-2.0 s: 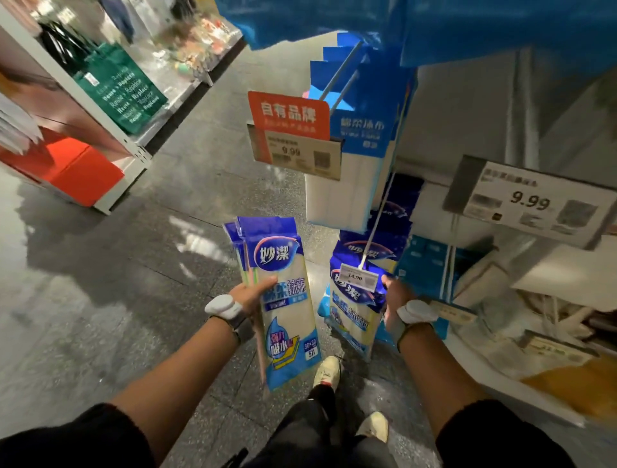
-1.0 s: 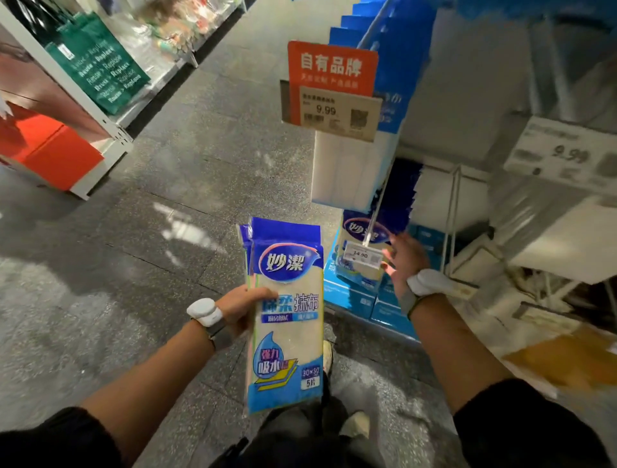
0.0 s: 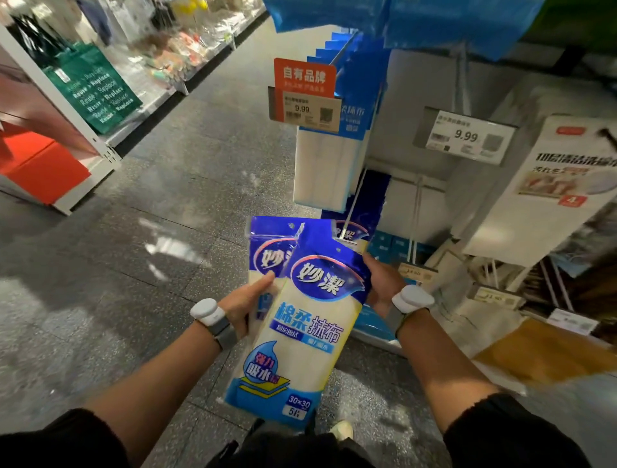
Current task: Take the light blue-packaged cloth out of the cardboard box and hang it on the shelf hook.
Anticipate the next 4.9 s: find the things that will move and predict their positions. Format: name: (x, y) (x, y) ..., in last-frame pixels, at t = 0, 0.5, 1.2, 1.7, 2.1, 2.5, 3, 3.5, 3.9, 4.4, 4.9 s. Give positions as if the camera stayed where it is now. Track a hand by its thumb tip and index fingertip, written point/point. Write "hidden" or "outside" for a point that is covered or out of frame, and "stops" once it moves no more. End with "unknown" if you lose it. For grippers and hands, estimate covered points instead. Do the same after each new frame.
dark blue-topped cloth pack: (301, 326) (351, 310) (337, 260) (337, 232) (337, 232) (337, 232) hidden hidden hidden hidden hidden
dark blue-topped cloth pack: (270, 265) (248, 278) (259, 276) (275, 317) (324, 326) (338, 282) (335, 276) (344, 265) (340, 255) (330, 256) (330, 256)
left hand: (283, 277)/(292, 294) (235, 251)/(236, 267) (257, 239)/(256, 250) (266, 287)/(267, 292) (310, 279)/(313, 279) (313, 245)/(319, 246) (316, 235)/(316, 237) (328, 221)/(339, 235) (324, 232)/(333, 242) (368, 317)/(373, 335) outside
right hand: (359, 254)/(346, 263) (363, 273)/(356, 292) (363, 240)/(354, 243) (351, 266)/(348, 267) (346, 277)/(342, 282) (361, 248)/(357, 250) (360, 245)/(353, 250) (367, 225)/(368, 226) (370, 217)/(370, 214) (487, 292)/(455, 302) outside

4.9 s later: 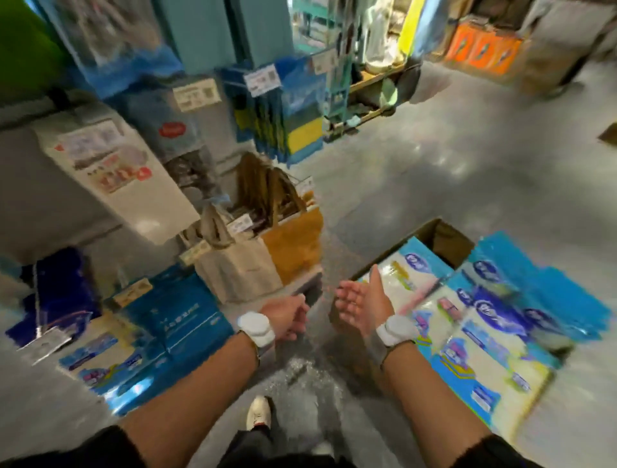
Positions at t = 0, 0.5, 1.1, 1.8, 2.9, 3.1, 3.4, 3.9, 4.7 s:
dark blue-topped cloth pack: (482, 352) (482, 352) (482, 352) (463, 333) (461, 324) (468, 315) (472, 299) (392, 286) (220, 342)
light blue cloth pack with pink lettering: (441, 317) (441, 317) (452, 317) (458, 299) (455, 289) (459, 280) (454, 258) (357, 275) (129, 386)
left hand: (301, 299)/(306, 313) (402, 302)/(400, 312) (448, 311)/(435, 314) (464, 318)/(446, 313) (481, 307)/(461, 313) (475, 302)/(463, 307) (465, 275)/(468, 286) (375, 244)/(375, 262) (105, 359)/(116, 364)
right hand: (375, 264)/(342, 286) (498, 331)/(472, 337) (532, 387)/(526, 396) (493, 358)/(487, 365) (482, 320)/(461, 336) (502, 306)/(484, 318) (499, 280)/(492, 285) (416, 254)/(407, 255) (207, 278)/(218, 289)

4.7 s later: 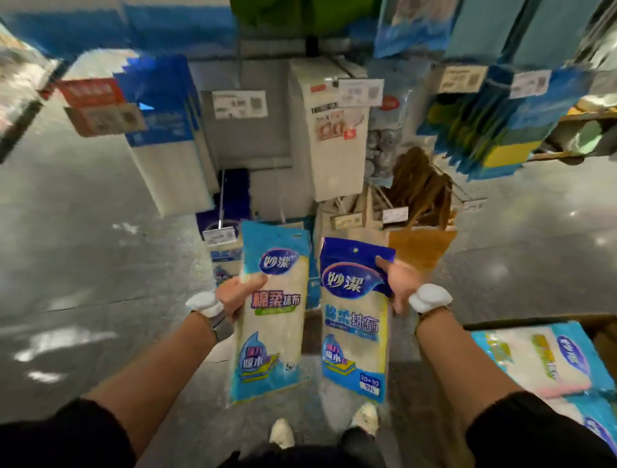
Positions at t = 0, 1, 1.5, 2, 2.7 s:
dark blue-topped cloth pack: (355, 317) (240, 248) (232, 241) (225, 234) (215, 222)
light blue cloth pack with pink lettering: (272, 309) (208, 303) (205, 295) (210, 301) (232, 311)
left hand: (268, 279)/(266, 285) (201, 296)/(202, 298) (195, 292)/(197, 295) (194, 297)/(196, 299) (218, 291)/(222, 286)
right hand: (370, 255)/(370, 268) (250, 243)/(256, 255) unknown

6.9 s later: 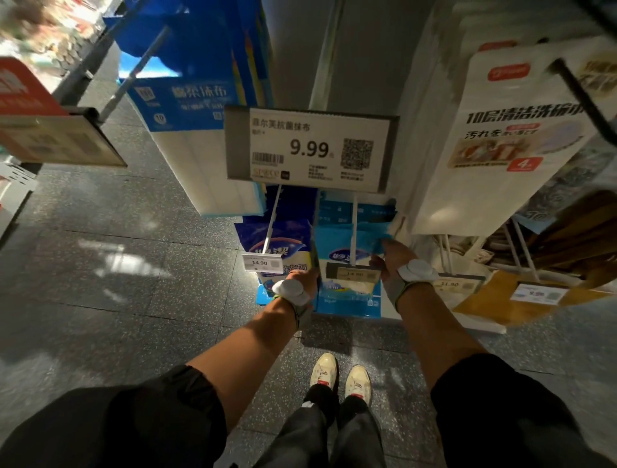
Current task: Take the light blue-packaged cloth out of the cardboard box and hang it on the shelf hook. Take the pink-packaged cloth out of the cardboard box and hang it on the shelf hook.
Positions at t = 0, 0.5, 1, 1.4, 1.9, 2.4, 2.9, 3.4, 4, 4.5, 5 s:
right hand: (380, 241)/(374, 243) (426, 284)/(412, 285) outside outside outside outside outside outside outside outside outside

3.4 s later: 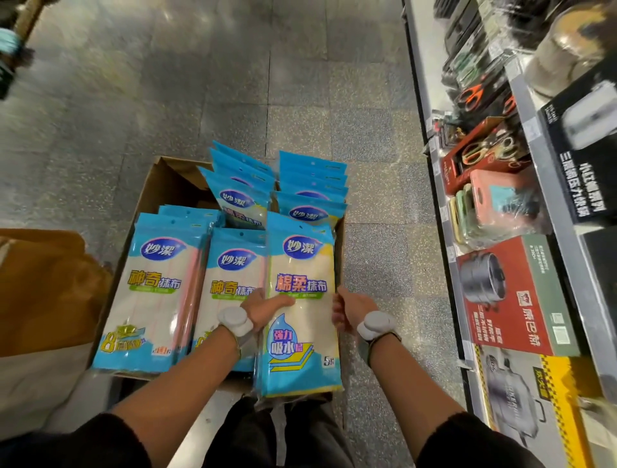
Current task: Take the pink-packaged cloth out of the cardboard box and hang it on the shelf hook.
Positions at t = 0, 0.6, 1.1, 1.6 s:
light blue cloth pack with pink lettering: (300, 304) (229, 301) (177, 361) (100, 450)
light blue cloth pack with pink lettering: hidden hidden (105, 400) outside
left hand: (296, 302)/(290, 299) (191, 271)/(212, 268) (107, 357)/(131, 349) outside
right hand: (338, 293)/(336, 303) (235, 260)/(275, 253) (159, 293)/(170, 291) (13, 366)/(36, 360)

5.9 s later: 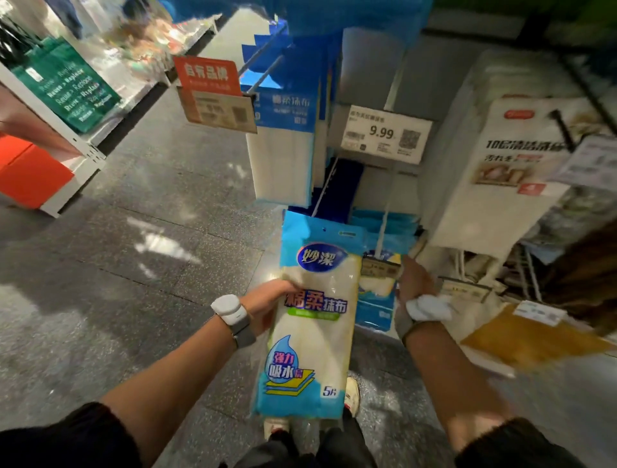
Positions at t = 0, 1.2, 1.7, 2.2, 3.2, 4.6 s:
light blue cloth pack with pink lettering: (379, 270) (380, 251) (380, 251) hidden hidden hidden
light blue cloth pack with pink lettering: (310, 317) (388, 346) (371, 292) (377, 279) hidden (372, 258)
white cloth pack with plain blue header: hidden (282, 294) (304, 284) (309, 288) (341, 265) (384, 140)
left hand: (305, 293)/(306, 291) (278, 272)/(277, 273) (297, 266)/(295, 269) (305, 272)/(299, 275) (327, 193)/(336, 185) unknown
right hand: (402, 252)/(391, 264) (413, 294)/(397, 315) (398, 253)/(394, 277) (404, 255)/(393, 256) (399, 188)/(391, 187) (420, 91)/(423, 98)

